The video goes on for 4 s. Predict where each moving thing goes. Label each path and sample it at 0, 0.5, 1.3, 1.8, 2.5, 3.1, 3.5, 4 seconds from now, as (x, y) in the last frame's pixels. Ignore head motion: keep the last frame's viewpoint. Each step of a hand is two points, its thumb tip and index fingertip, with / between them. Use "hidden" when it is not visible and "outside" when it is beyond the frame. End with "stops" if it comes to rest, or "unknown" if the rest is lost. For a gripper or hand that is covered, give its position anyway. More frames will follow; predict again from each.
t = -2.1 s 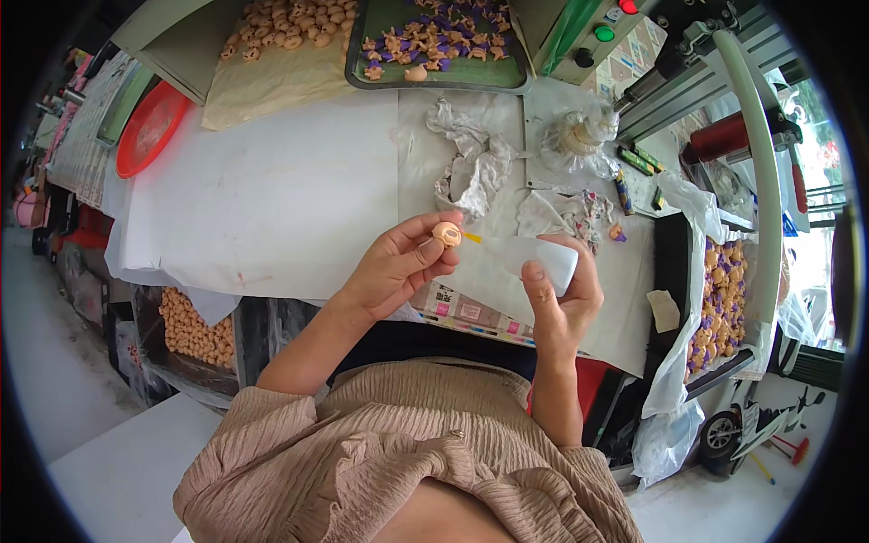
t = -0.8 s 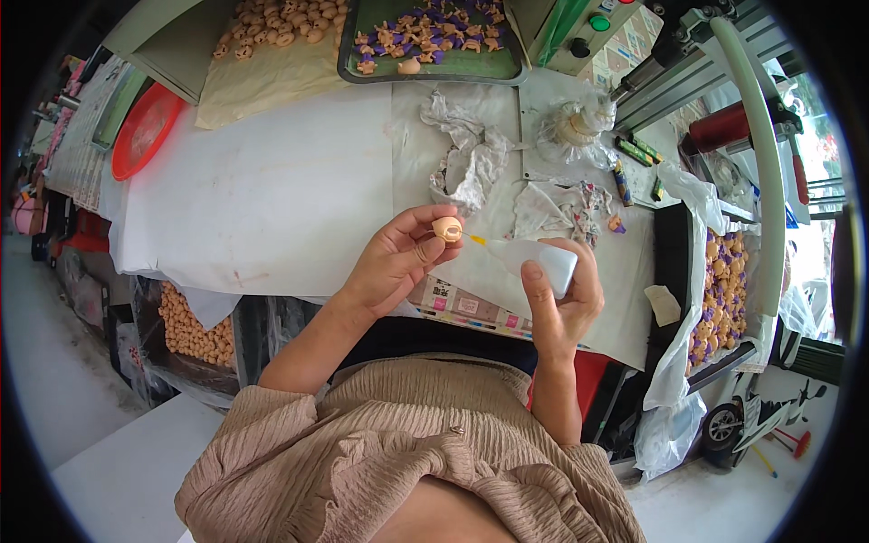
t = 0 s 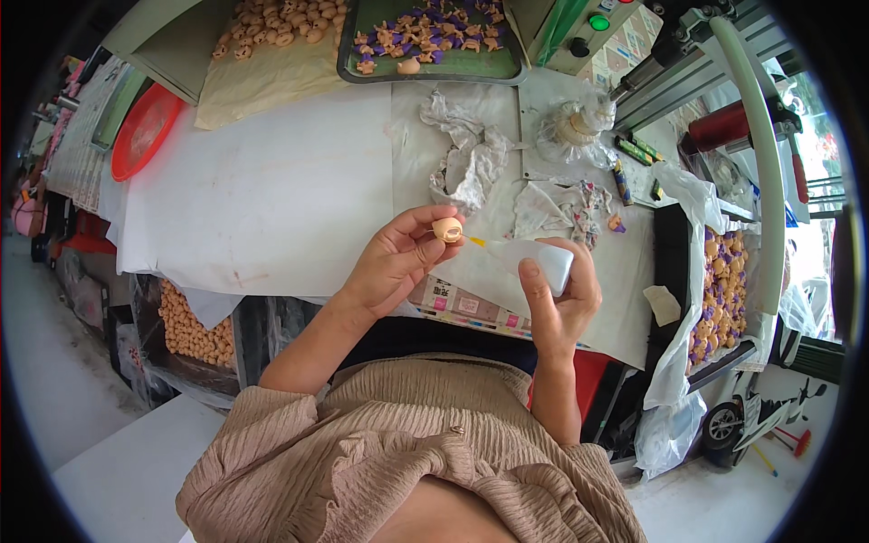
white glue bottle with yellow nozzle: (532, 261) (515, 212) (493, 179) stops
peach doll head: (448, 229) (430, 228) (356, 239) (355, 223) (458, 253) (435, 249) (451, 248) (475, 228)
purple and peach doll body: hidden hidden hidden (426, 69) (486, 253) (458, 250) (474, 244) (487, 208)
left hand: (439, 244)/(450, 208) (416, 237)/(432, 205) (336, 254)/(359, 208) (332, 236)/(358, 201) (446, 257)/(470, 231) (437, 262)/(449, 230) (443, 249)/(457, 235) (456, 228)/(474, 215)
right hand: (526, 263)/(542, 251) (503, 220)/(523, 198) (423, 38)/(416, 22) (433, 77)/(433, 55) (493, 265)/(489, 233) (464, 267)/(462, 238) (480, 250)/(479, 228) unknown

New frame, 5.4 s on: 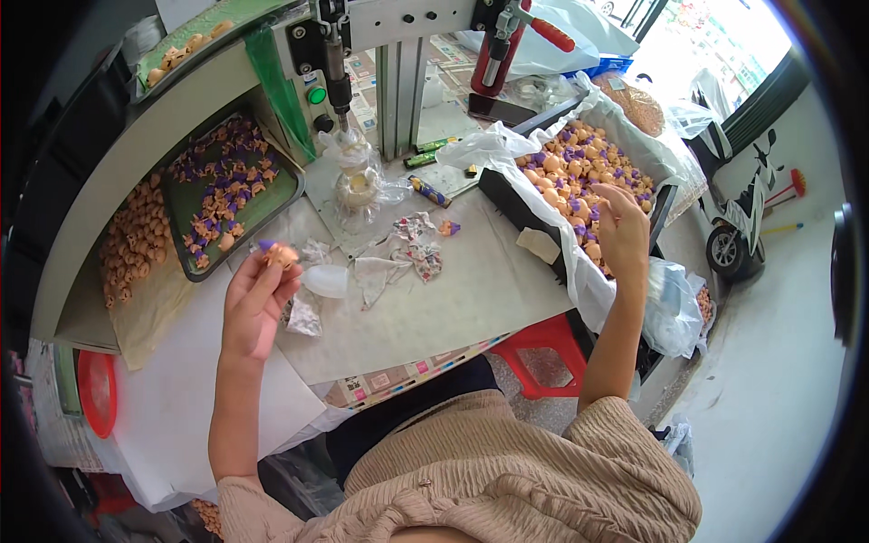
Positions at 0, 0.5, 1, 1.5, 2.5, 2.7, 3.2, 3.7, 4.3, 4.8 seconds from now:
white glue bottle with yellow nozzle: (323, 280) (323, 280) (323, 280) (323, 280) (323, 280) (317, 271) (383, 286) (405, 311) (389, 314) (393, 319)
peach doll head: (284, 255) (346, 180) (347, 181) (314, 187) hidden hidden hidden hidden hidden hidden
peach doll head: (227, 240) (227, 240) (227, 240) (227, 240) (221, 223) (237, 244) (307, 315) (337, 323) stops
purple and peach doll body: (266, 247) (305, 209) (339, 179) hidden hidden hidden hidden hidden hidden hidden
long cream press lever: hidden hidden hidden (473, 14) (419, 69) stops
left hand: (272, 263)/(279, 246) (341, 186)/(331, 172) (338, 193)/(328, 174) (325, 197)/(314, 177) (192, 241)/(187, 232) (194, 266)/(195, 252) (229, 335)/(234, 322) (274, 352)/(274, 325) stops
right hand: (607, 203)/(601, 185) (485, 245)/(477, 232) (327, 51)/(326, 28) outside (296, 295)/(284, 266) (287, 301)/(281, 269) (300, 328)/(311, 296) (313, 351)/(325, 317) (308, 348)/(319, 318) (317, 345)/(326, 320)

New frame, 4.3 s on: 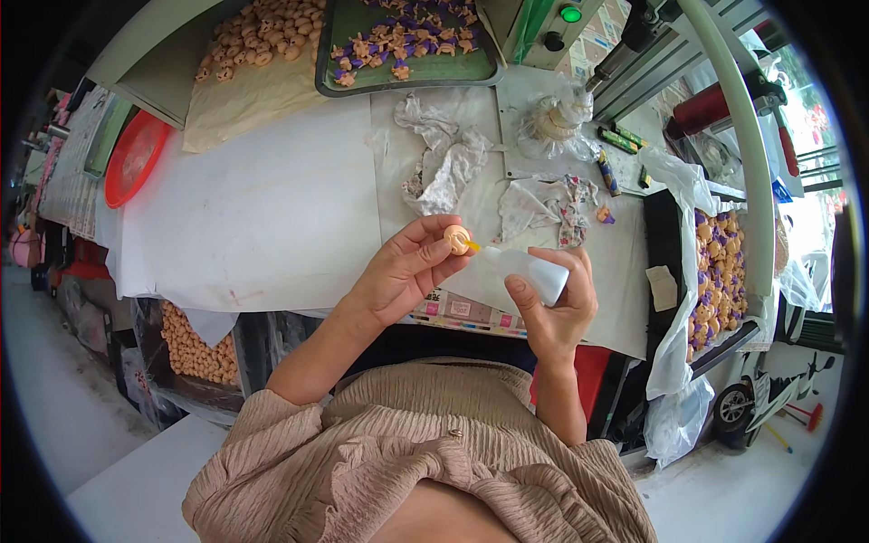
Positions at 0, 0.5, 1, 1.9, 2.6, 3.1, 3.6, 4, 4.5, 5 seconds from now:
white glue bottle with yellow nozzle: (530, 271) (536, 281) (533, 283) (532, 245) (469, 179) stops
peach doll head: (456, 240) (457, 240) (460, 239) (447, 242) (347, 206) (320, 216) (392, 229) (413, 244) (409, 222) (428, 220)
purple and peach doll body: hidden hidden hidden hidden hidden (350, 62) (398, 227) (422, 241) (419, 211) (430, 193)
left hand: (442, 241)/(457, 220) (445, 244)/(457, 221) (452, 251)/(459, 221) (437, 255)/(444, 222) (312, 224)/(321, 181) (289, 231)/(299, 195) (366, 241)/(377, 208) (400, 257)/(402, 228) (387, 226)/(393, 206) (403, 217)/(427, 197)
right hand: (505, 280)/(535, 256) (519, 284)/(546, 265) (516, 285)/(544, 264) (519, 253)/(546, 235) (395, 56)/(395, 35) (350, 70)/(342, 56) (405, 229)/(410, 210) (428, 244)/(433, 234) (433, 197)/(429, 187) unknown

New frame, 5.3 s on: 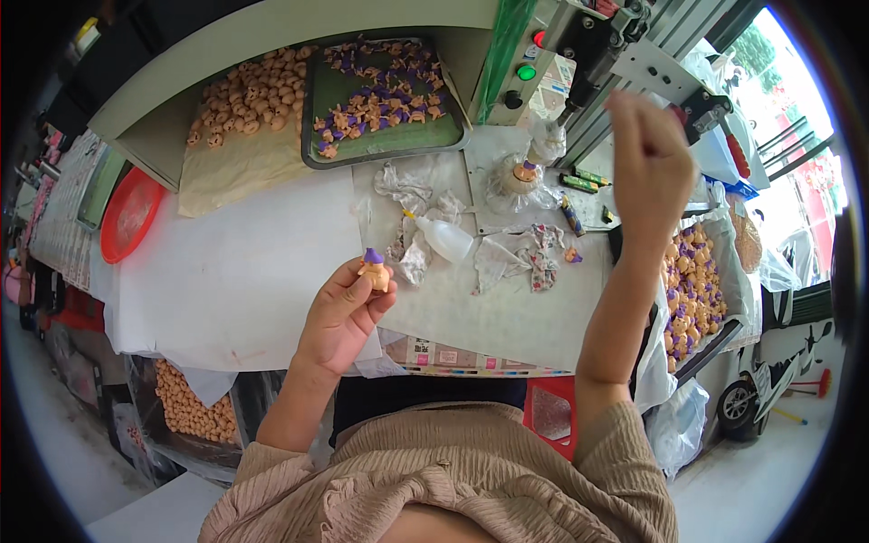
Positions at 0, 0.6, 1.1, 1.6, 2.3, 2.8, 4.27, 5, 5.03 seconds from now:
peach doll head: (375, 277) (476, 278) (551, 214) (568, 190) (567, 190) hidden hidden hidden hidden
purple and peach doll body: (528, 166) (695, 260) hidden hidden hidden hidden hidden hidden hidden
purple and peach doll body: (373, 258) (469, 261) (550, 197) (560, 182) (565, 182) hidden hidden hidden hidden
long cream press lever: hidden hidden hidden hidden hidden (692, 161) (690, 187) stops
left hand: (367, 278)/(380, 261) (466, 279)/(476, 258) (550, 212)/(550, 207) (567, 194)/(558, 182) (560, 197)/(553, 181) (495, 168)/(503, 140) (248, 123)/(242, 108) (304, 182)/(314, 169) (316, 191)/(328, 176)
right hand: (613, 109)/(614, 103) (671, 269)/(675, 249) (711, 332)/(714, 319) (639, 323)/(640, 310) (694, 12)/(704, 2) (714, 251)/(730, 183) (548, 328)/(544, 316) (470, 253)/(475, 227) (464, 253)/(470, 226)

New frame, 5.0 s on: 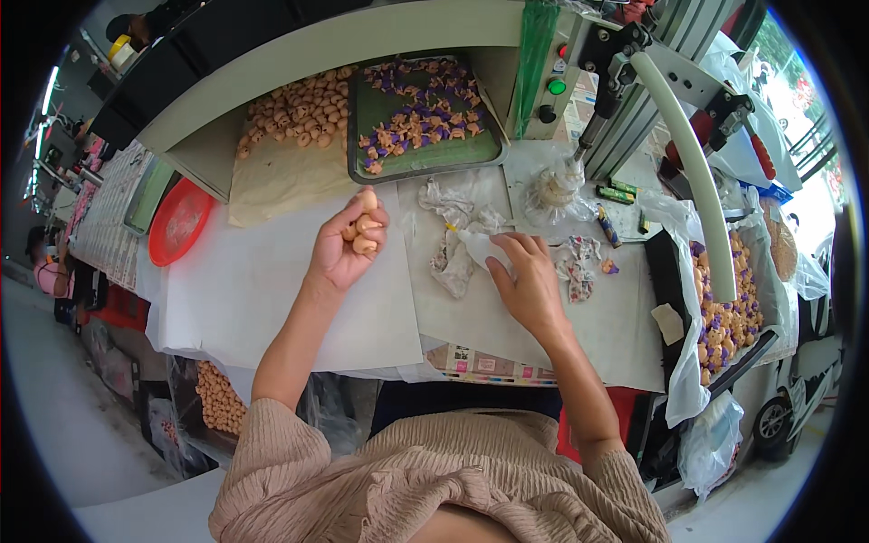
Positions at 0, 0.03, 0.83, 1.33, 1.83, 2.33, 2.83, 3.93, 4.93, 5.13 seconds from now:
white glue bottle with yellow nozzle: (483, 250) (481, 249) (576, 320) (565, 333) (553, 334) (552, 331) (561, 336) (561, 310) hidden hidden
handful of peach doll heads: (363, 227) (372, 234) (482, 324) (492, 335) (487, 333) (488, 334) (492, 331) (489, 331) (365, 328) (354, 332)
left hand: (348, 199)/(357, 188) (359, 208)/(370, 194) (477, 294)/(500, 289) (488, 304)/(507, 306) (481, 298)/(506, 307) (484, 299)/(508, 309) (489, 302)/(509, 305) (481, 296)/(507, 300) (357, 309)/(388, 287) (344, 310)/(372, 288)
right hand: (498, 261)/(502, 238) (493, 262)/(499, 237) (560, 324)/(574, 304) (556, 336)/(572, 317) (540, 335)/(558, 315) (541, 332)/(558, 315) (550, 333)/(568, 318) (552, 310)/(567, 297) (350, 161)/(344, 159) (352, 166)/(349, 165)

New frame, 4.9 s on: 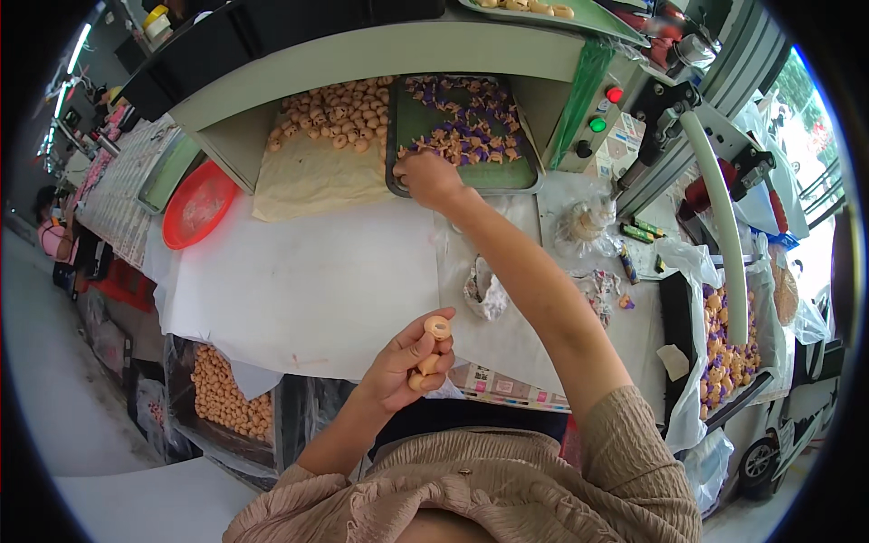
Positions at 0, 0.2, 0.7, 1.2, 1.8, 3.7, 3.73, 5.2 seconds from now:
handful of peach doll heads: (429, 353) (414, 355) (429, 327) (484, 342) (474, 351) (498, 348) (496, 348) (505, 356)
purple and peach doll body: hidden (397, 173) (461, 288) (516, 326) (504, 331) (528, 326) (526, 325) (527, 342)
left hand: (425, 335)/(452, 313) (409, 333)/(434, 313) (426, 307)/(445, 297) (493, 331)/(499, 319) (483, 339)/(487, 332) (505, 337)/(511, 328) (503, 335)/(510, 326) (521, 340)/(517, 343)
right hand: (408, 177)/(401, 173) (407, 182)/(403, 180) (466, 289)/(461, 273) (519, 333)/(520, 314) (506, 340)/(507, 320) (535, 317)/(526, 336) (537, 312)/(526, 335) (534, 334)/(537, 342)

